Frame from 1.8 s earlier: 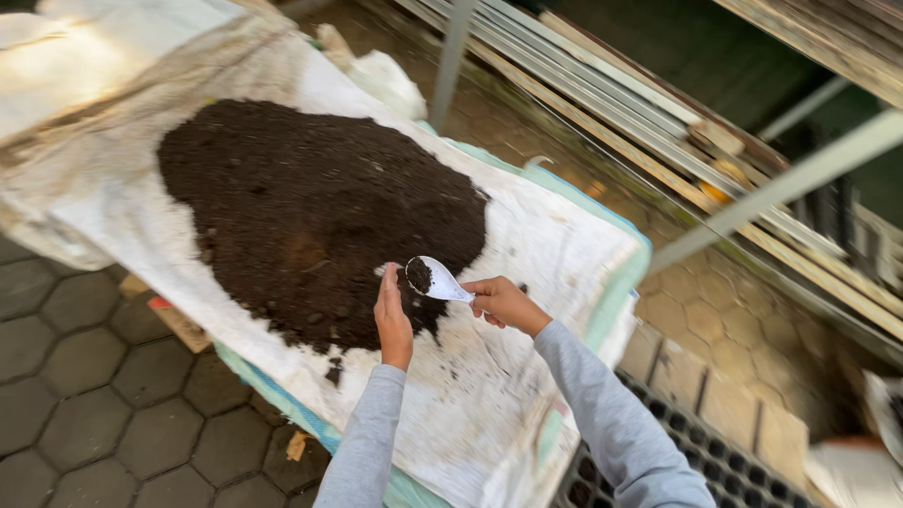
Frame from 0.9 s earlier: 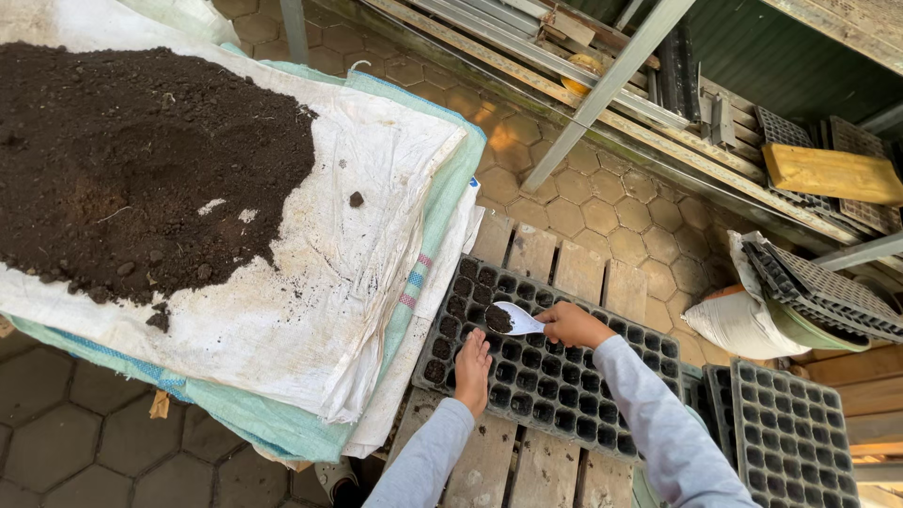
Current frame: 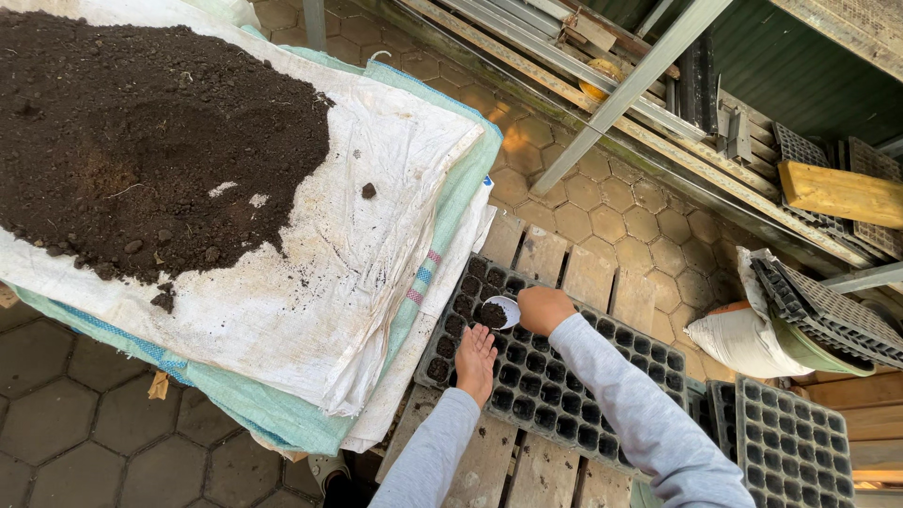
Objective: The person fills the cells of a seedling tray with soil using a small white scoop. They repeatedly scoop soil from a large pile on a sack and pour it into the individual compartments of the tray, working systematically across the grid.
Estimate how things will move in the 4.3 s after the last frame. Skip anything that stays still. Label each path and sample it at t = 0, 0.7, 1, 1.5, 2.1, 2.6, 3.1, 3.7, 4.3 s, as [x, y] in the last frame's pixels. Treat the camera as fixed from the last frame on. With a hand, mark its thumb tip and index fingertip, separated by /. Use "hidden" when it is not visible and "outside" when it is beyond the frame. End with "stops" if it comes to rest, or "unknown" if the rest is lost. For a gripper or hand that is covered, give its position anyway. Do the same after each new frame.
small white plastic scoop: [504, 312] [496, 306] [495, 308] [503, 305] [320, 201] [224, 176] [224, 177] [439, 274] [508, 337]
left hand: [466, 330]/[479, 325] [466, 330]/[480, 326] [469, 328]/[478, 323] [463, 323]/[469, 319] [266, 226]/[250, 216] [197, 200]/[165, 192] [168, 182]/[157, 173] [377, 276]/[396, 260] [463, 349]/[474, 345]
right hand: [529, 316]/[532, 311] [524, 318]/[525, 313] [522, 321]/[522, 316] [531, 314]/[530, 308] [359, 218]/[348, 199] [252, 189]/[248, 175] [260, 194]/[247, 185] [474, 289]/[456, 275] [538, 354]/[528, 341]

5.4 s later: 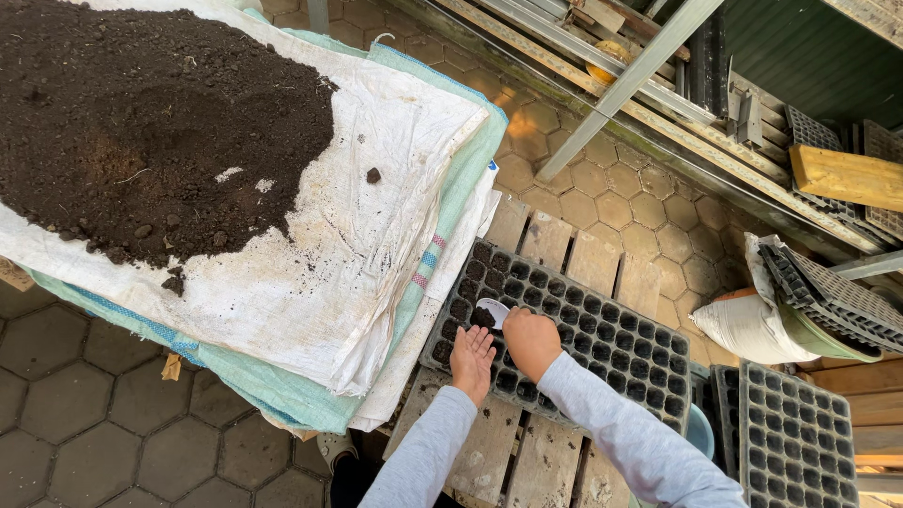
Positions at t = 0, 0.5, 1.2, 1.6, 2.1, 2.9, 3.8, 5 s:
small white plastic scoop: [492, 313] [499, 296] [501, 318] [497, 296] [321, 195] [232, 161] [392, 237] [510, 310]
left hand: [459, 329]/[478, 327] [458, 331]/[474, 328] [459, 334]/[472, 331] [464, 317]/[471, 314] [273, 223]/[261, 214] [213, 205]/[203, 202] [321, 245]/[342, 230] [509, 343]/[498, 321]
right hand: [521, 333]/[521, 320] [537, 324]/[521, 297] [546, 346]/[523, 316] [533, 324]/[521, 297] [363, 210]/[350, 193] [255, 178]/[249, 174] [433, 257]/[414, 244] [540, 329]/[530, 311]

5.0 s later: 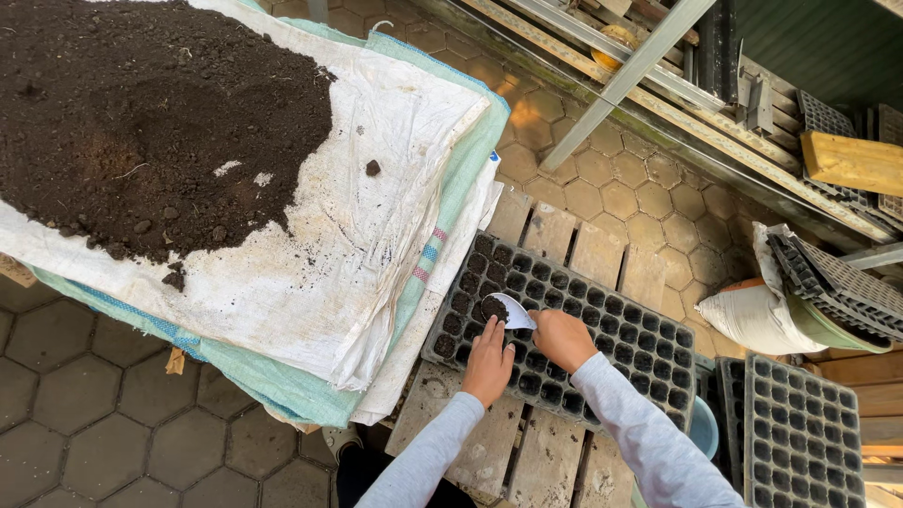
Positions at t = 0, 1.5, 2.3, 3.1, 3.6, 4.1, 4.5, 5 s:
small white plastic scoop: [511, 312] [512, 314] [515, 321] [488, 328] [493, 329] [382, 200] [246, 108] [256, 139]
left hand: [510, 345]/[499, 322] [495, 347]/[492, 324] [460, 325]/[458, 314] [460, 333]/[457, 317] [461, 335]/[460, 320] [337, 231]/[320, 207] [235, 199]/[209, 182] [236, 207]/[218, 192]
right hand: [541, 331]/[531, 313] [542, 330]/[531, 317] [549, 336]/[536, 322] [524, 351]/[515, 324] [535, 357]/[520, 331] [422, 226]/[410, 203] [280, 126]/[272, 105] [271, 149]/[269, 143]

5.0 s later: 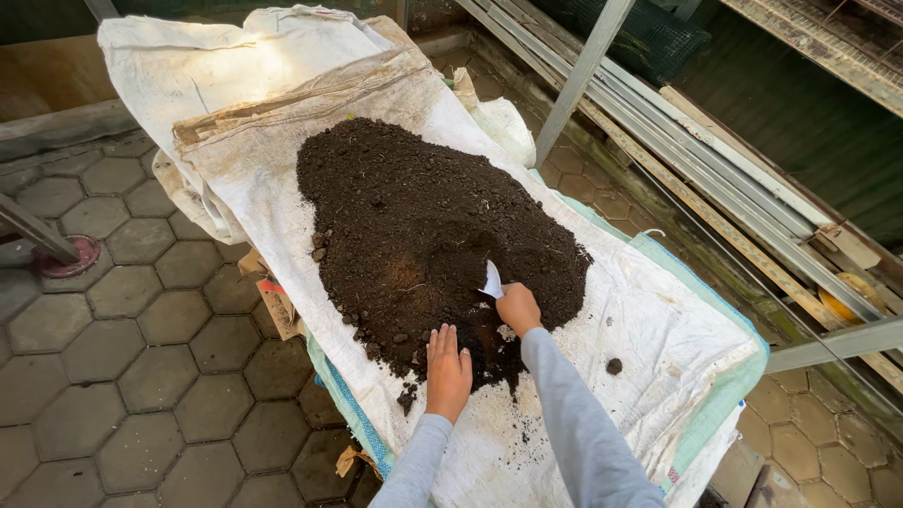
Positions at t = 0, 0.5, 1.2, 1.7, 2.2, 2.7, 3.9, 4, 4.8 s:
small white plastic scoop: [491, 282] [499, 320] [520, 347] outside outside outside outside outside outside
left hand: [463, 348]/[451, 325] [464, 337]/[453, 316] [471, 350]/[464, 329] [592, 505]/[594, 482] outside outside outside outside outside
right hand: [501, 296]/[498, 288] [521, 341]/[509, 330] [555, 380]/[536, 362] outside outside outside outside outside outside

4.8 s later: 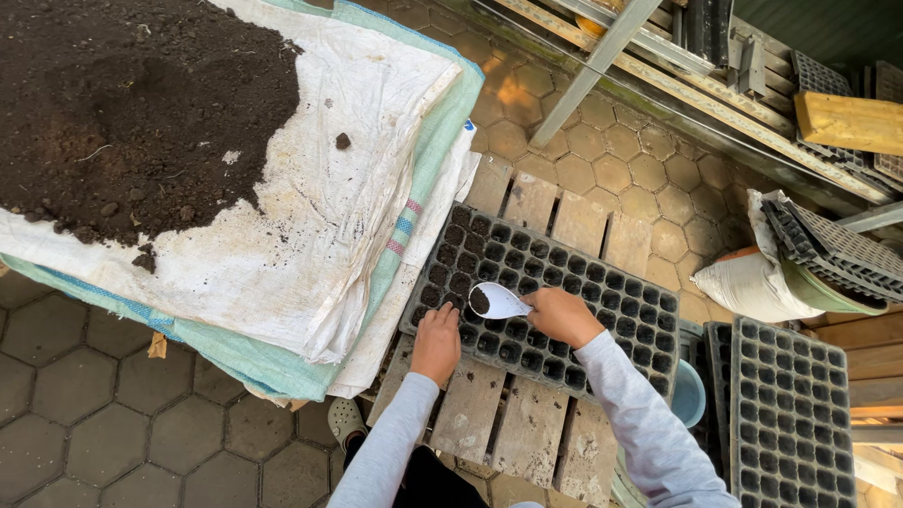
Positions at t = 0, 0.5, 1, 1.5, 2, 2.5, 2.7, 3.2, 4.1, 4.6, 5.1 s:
small white plastic scoop: [498, 301] [497, 297] [373, 201] [214, 110] [197, 129] [215, 139] [278, 161] [444, 284] [458, 320] stops
left hand: [454, 328]/[454, 310] [453, 324]/[453, 304] [316, 223]/[301, 202] [173, 163]/[148, 149] [182, 159]/[157, 138] [158, 140]/[157, 128] [207, 158]/[219, 143] [387, 295]/[399, 284] [434, 346]/[433, 333] stops
right hand: [533, 315]/[521, 302] [535, 312]/[521, 300] [418, 220]/[400, 205] [248, 123]/[245, 119] [221, 140]/[219, 135] [259, 153]/[243, 145] [320, 176]/[304, 168] [481, 293]/[461, 282] [489, 318]/[482, 313] [480, 311]/[484, 309] [482, 307]/[489, 307]

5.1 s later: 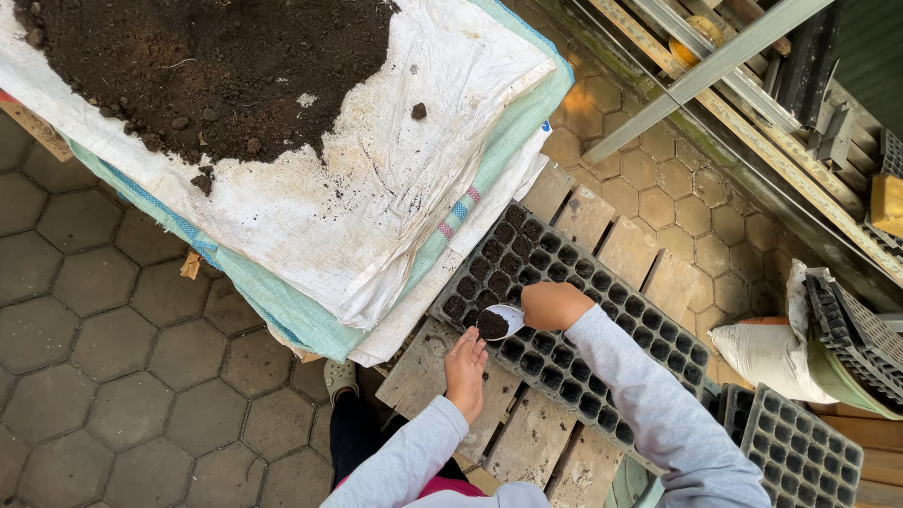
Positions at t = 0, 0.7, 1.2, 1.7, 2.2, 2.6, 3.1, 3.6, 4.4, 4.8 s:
small white plastic scoop: [502, 320] [498, 323] [504, 328] [508, 326] [507, 309] [511, 318] [520, 278] [346, 111] [277, 76] [313, 80]
left hand: [471, 338]/[472, 328] [468, 342]/[472, 333] [464, 339]/[469, 331] [467, 324]/[472, 317] [470, 301]/[469, 292] [465, 318]/[467, 304] [478, 317]/[479, 295] [307, 108]/[281, 83] [248, 89]/[221, 64] [284, 72]/[274, 49]
right hand: [534, 318]/[540, 319] [531, 318]/[536, 317] [538, 330]/[533, 326] [542, 334]/[539, 330] [546, 322]/[533, 305] [551, 334]/[538, 316] [558, 303]/[542, 283] [383, 137]/[375, 124] [306, 96]/[300, 87] [345, 103]/[332, 91]

